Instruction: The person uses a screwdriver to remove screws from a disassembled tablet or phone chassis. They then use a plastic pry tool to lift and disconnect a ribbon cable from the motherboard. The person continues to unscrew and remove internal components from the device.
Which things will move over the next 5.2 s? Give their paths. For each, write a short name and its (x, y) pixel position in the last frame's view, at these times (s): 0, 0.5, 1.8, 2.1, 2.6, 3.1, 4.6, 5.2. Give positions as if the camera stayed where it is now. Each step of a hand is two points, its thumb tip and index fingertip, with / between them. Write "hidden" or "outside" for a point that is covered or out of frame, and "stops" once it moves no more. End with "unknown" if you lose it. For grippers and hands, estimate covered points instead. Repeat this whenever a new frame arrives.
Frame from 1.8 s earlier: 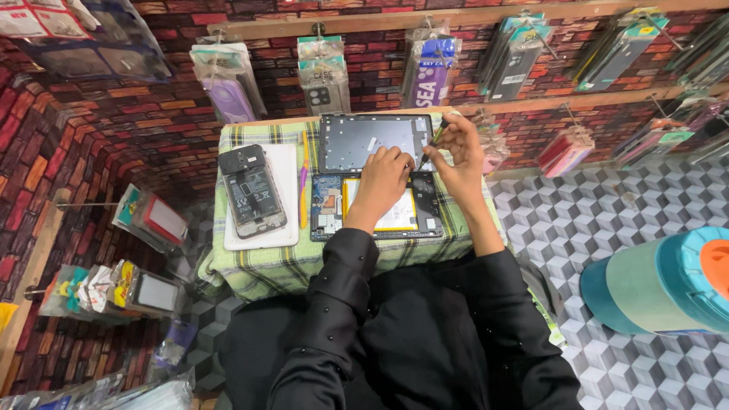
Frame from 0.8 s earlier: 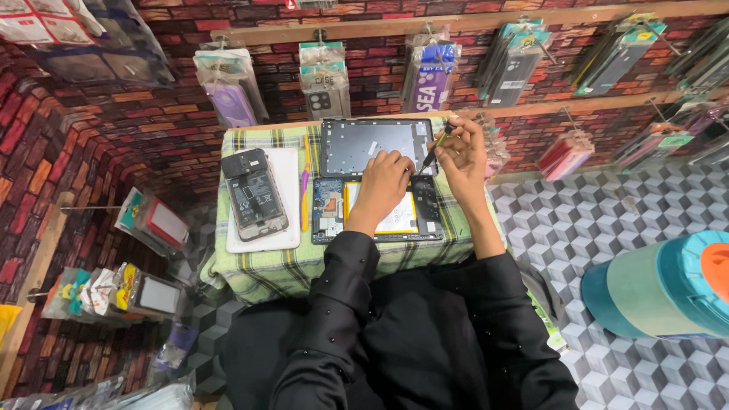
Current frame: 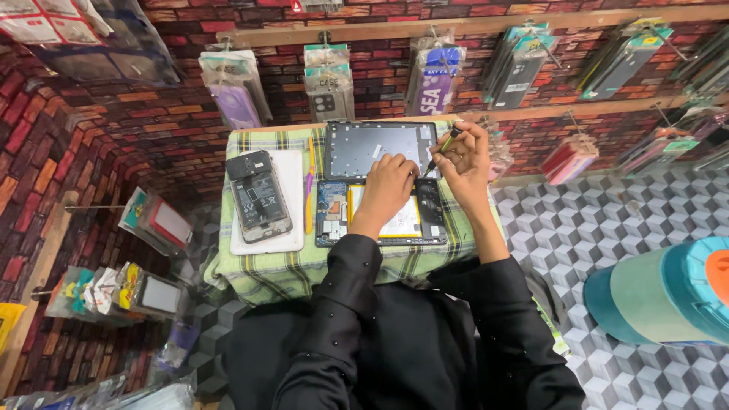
left hand: (412, 177)/(414, 175) (412, 178)/(415, 175) (331, 269)/(344, 271) (328, 278)/(339, 279) (342, 279)/(347, 278) (346, 288)/(348, 284) (419, 183)/(418, 182) (415, 174)/(415, 173)
right hand: (435, 157)/(457, 126) (435, 157)/(459, 125) (436, 156)/(461, 124) (437, 152)/(462, 122) (436, 156)/(461, 125) (439, 156)/(463, 126) (444, 156)/(463, 128) (458, 148)/(485, 122)

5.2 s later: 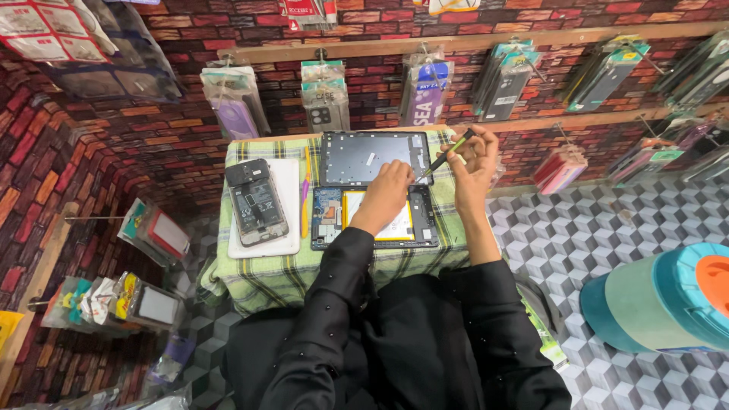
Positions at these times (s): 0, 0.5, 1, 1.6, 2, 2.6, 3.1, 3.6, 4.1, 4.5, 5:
black and green precision screwdriver: (445, 155) (452, 157) (457, 164) (462, 162) (461, 163) (456, 164) (466, 169) hidden hidden hidden hidden
black plastic internal cover plate: (421, 208) (421, 208) (421, 208) (421, 208) (421, 208) (423, 204) (413, 185) (453, 143) (459, 153) (452, 161) (446, 157)
left hand: (409, 180)/(408, 178) (392, 168)/(390, 167) (413, 183)/(414, 182) (415, 186)/(420, 186) (416, 185)/(419, 184) (434, 218)/(423, 183) (413, 167)/(410, 152) (407, 160)/(401, 140) (413, 176)/(414, 168) (412, 179)/(413, 176) (411, 181)/(412, 177)
right hand: (448, 154)/(473, 129) (453, 151)/(481, 132) (459, 155)/(480, 136) (461, 156)/(482, 140) (461, 157)/(485, 142) (458, 156)/(479, 142) (468, 151)/(473, 137) (464, 147)/(454, 159) (465, 159)/(468, 145) (455, 161)/(451, 157) (449, 166)/(443, 159)

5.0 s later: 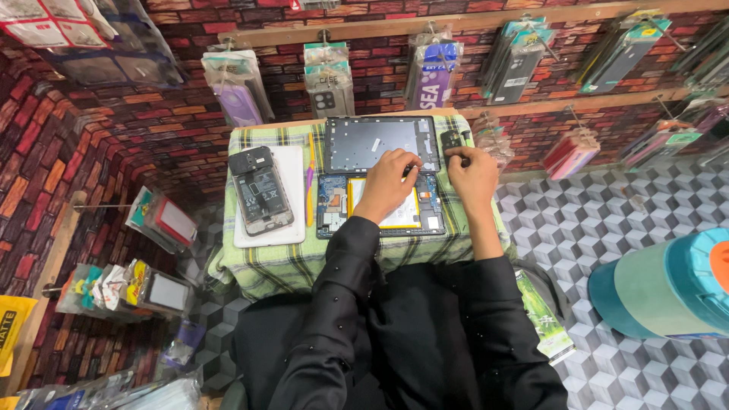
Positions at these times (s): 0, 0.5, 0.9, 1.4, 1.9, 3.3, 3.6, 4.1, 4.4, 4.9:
black and green precision screwdriver: hidden hidden hidden (473, 153) (470, 207) (464, 211) stops
yellow and purple toothbrush: (310, 177) (310, 177) (310, 177) (310, 177) (310, 177) (310, 177) (310, 177) (313, 177) (313, 177) (325, 156)
left hand: (417, 170)/(419, 167) (416, 173)/(419, 170) (418, 196)/(419, 179) (397, 220)/(395, 203) (395, 218)/(394, 200) (337, 241)/(333, 229) (336, 241)/(330, 233) (341, 249)/(335, 231) (346, 259)/(350, 233) (354, 258)/(354, 226)
right hand: (456, 155)/(450, 147) (464, 153)/(459, 141) (476, 147)/(466, 127) (471, 140)/(493, 124) (471, 213)/(487, 220) (323, 211)/(309, 188) (306, 206)/(310, 198) (308, 202)/(310, 185) (312, 199)/(311, 178) (323, 186)/(319, 170)

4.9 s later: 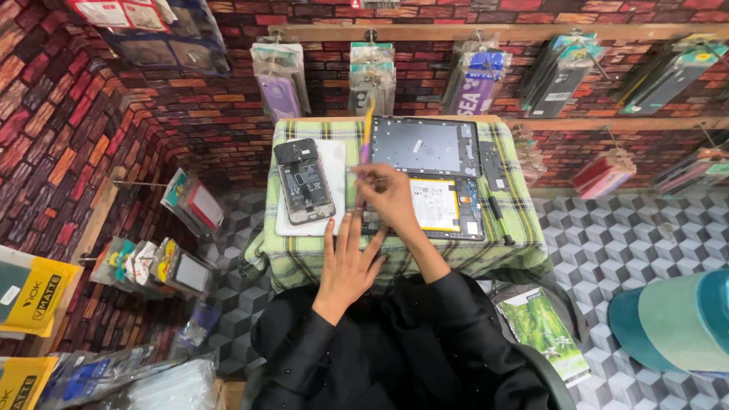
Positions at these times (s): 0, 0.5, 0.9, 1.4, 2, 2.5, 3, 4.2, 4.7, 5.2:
yellow and purple toothbrush: (364, 153) (417, 186) (418, 191) (420, 186) (420, 195) (421, 192) (420, 185) (420, 195) (422, 195) (430, 220)
right hand: (358, 182)/(355, 166) (441, 194)/(430, 181) (442, 200)/(432, 189) (444, 199)/(433, 189) (444, 199)/(436, 192) (444, 198)/(436, 192) (442, 200)/(435, 194) (444, 203)/(432, 192) (446, 202)/(435, 191) (449, 240)/(446, 226)

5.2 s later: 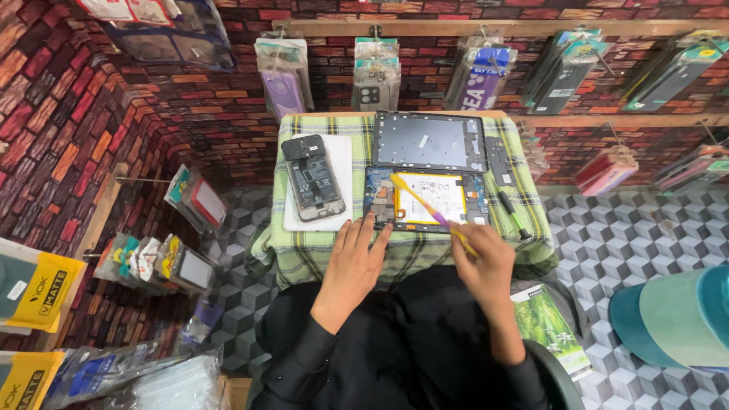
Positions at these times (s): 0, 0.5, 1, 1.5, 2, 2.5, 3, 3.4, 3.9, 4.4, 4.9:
black and green precision screwdriver: (510, 211) (510, 211) (510, 211) (510, 211) (510, 211) (510, 211) (510, 211) (510, 211) (511, 210) (509, 167) (414, 131)
yellow and purple toothbrush: (437, 216) (422, 254) (422, 241) (412, 222) (393, 212) (364, 168) (357, 167) stops
right hand: (455, 237)/(453, 222) (438, 276)/(438, 260) (430, 267)/(428, 249) (414, 248)/(413, 231) (403, 231)/(402, 216) (368, 192)/(362, 173) (355, 192)/(353, 172) (531, 202)/(539, 186) (512, 216)/(517, 198) (511, 160)/(539, 136) (422, 116)/(438, 99)

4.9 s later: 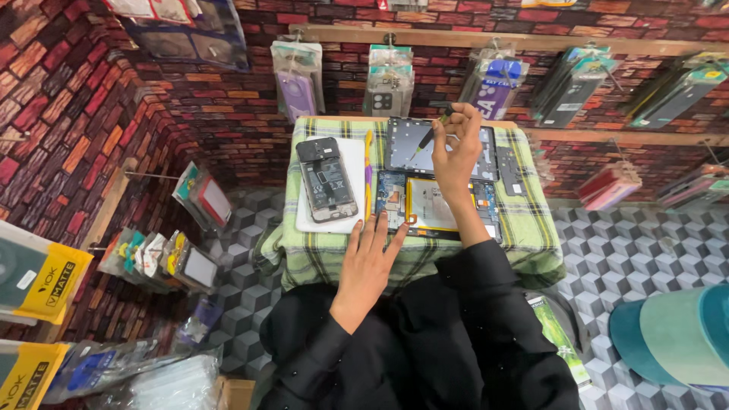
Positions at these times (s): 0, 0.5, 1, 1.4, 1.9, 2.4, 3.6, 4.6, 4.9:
black and green precision screwdriver: (429, 136) (424, 143) (425, 142) (426, 141) (421, 140) (411, 143) stops
right hand: (437, 121)/(454, 105) (429, 131)/(444, 116) (430, 132)/(445, 116) (432, 131)/(449, 116) (424, 135)/(445, 119) (414, 137)/(433, 120) stops

